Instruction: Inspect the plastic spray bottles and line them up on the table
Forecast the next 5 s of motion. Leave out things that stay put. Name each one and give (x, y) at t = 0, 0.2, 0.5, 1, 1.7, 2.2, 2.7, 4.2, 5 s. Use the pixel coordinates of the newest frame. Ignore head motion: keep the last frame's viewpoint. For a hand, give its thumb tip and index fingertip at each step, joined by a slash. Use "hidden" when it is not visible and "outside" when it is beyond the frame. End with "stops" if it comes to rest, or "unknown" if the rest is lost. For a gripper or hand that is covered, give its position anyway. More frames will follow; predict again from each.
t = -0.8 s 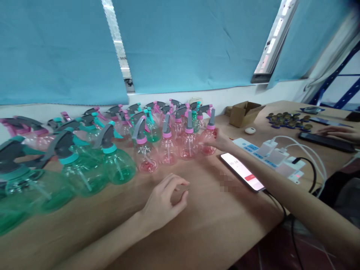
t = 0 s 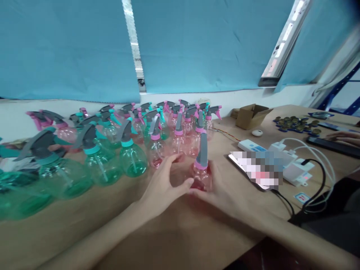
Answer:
pink spray bottle with grey trigger: (201, 168) (176, 176) (138, 194) (117, 204) (120, 201) stops
left hand: (189, 179)/(182, 157) (182, 177)/(172, 150) (146, 170)/(144, 153) (121, 183)/(121, 179) (128, 177)/(131, 162) (128, 176)/(131, 161) (128, 176)/(132, 160) (124, 180)/(130, 165) (126, 180)/(130, 171)
right hand: (189, 191)/(197, 166) (161, 208)/(173, 178) (119, 240)/(139, 184) (146, 228)/(144, 186) (162, 207)/(157, 184) (163, 207)/(159, 183) (162, 209)/(160, 184) (163, 208)/(160, 187) (163, 208)/(158, 186)

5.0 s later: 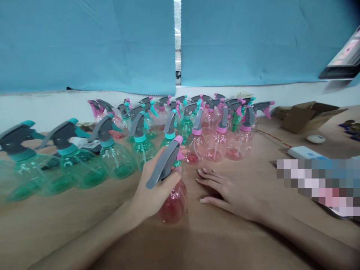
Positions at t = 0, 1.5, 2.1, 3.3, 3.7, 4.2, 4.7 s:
left hand: (178, 169)/(181, 160) (177, 169)/(176, 169) (176, 169)/(180, 161) (178, 167)/(180, 153) (177, 167)/(181, 155) (176, 169)/(179, 162) (176, 169)/(178, 170)

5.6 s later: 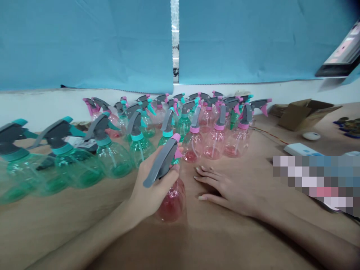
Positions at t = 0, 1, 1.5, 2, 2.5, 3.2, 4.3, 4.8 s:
pink spray bottle with grey trigger: (169, 187) (169, 187) (169, 187) (167, 188) (169, 188) (171, 187) (269, 160) (267, 129)
left hand: (176, 166)/(178, 161) (176, 165)/(180, 154) (175, 166)/(176, 162) (173, 168)/(173, 170) (174, 167)/(176, 164) (178, 166)/(182, 153) (290, 168)/(258, 133) (243, 179)/(245, 166)
right hand: (202, 200)/(194, 178) (202, 200)/(194, 177) (202, 201)/(194, 178) (202, 200)/(194, 177) (202, 200)/(194, 178) (203, 201)/(194, 179) (266, 186)/(265, 156) (262, 141)/(268, 125)

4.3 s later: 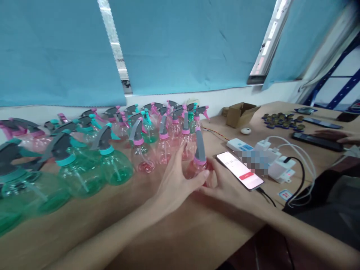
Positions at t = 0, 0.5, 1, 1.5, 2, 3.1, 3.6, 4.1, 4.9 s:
pink spray bottle with grey trigger: (200, 165) (208, 135) (206, 136) (207, 142) stops
green spray bottle with grey trigger: outside outside outside outside outside hidden hidden hidden (102, 230)
left hand: (205, 172)/(186, 144) (190, 184)/(192, 171) (190, 186)/(191, 172) (157, 204)/(163, 192) outside unknown
right hand: (197, 189)/(198, 162) (204, 146)/(209, 131) (200, 149)/(210, 128) (164, 216)/(161, 193) outside/(30, 266) outside outside outside outside/(89, 206)

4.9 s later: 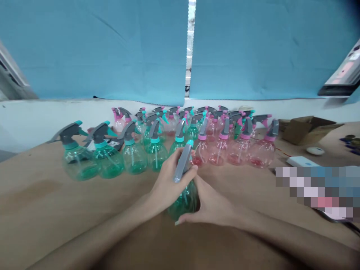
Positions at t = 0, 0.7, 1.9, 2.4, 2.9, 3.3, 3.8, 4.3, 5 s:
green spray bottle with grey trigger: (183, 189) (187, 173) (187, 170) stops
left hand: (197, 165)/(196, 153) (187, 163)/(189, 162) (189, 163)/(189, 163) stops
right hand: (178, 227)/(178, 169) (207, 205)/(198, 173) (206, 197)/(198, 175) stops

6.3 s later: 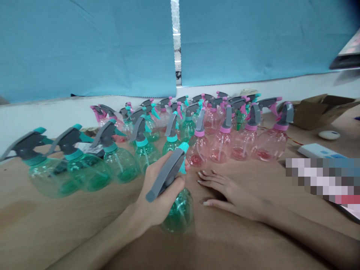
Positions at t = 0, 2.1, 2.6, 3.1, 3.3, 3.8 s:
green spray bottle with grey trigger: (174, 197) hidden (175, 189) (174, 191) (176, 189) (176, 189)

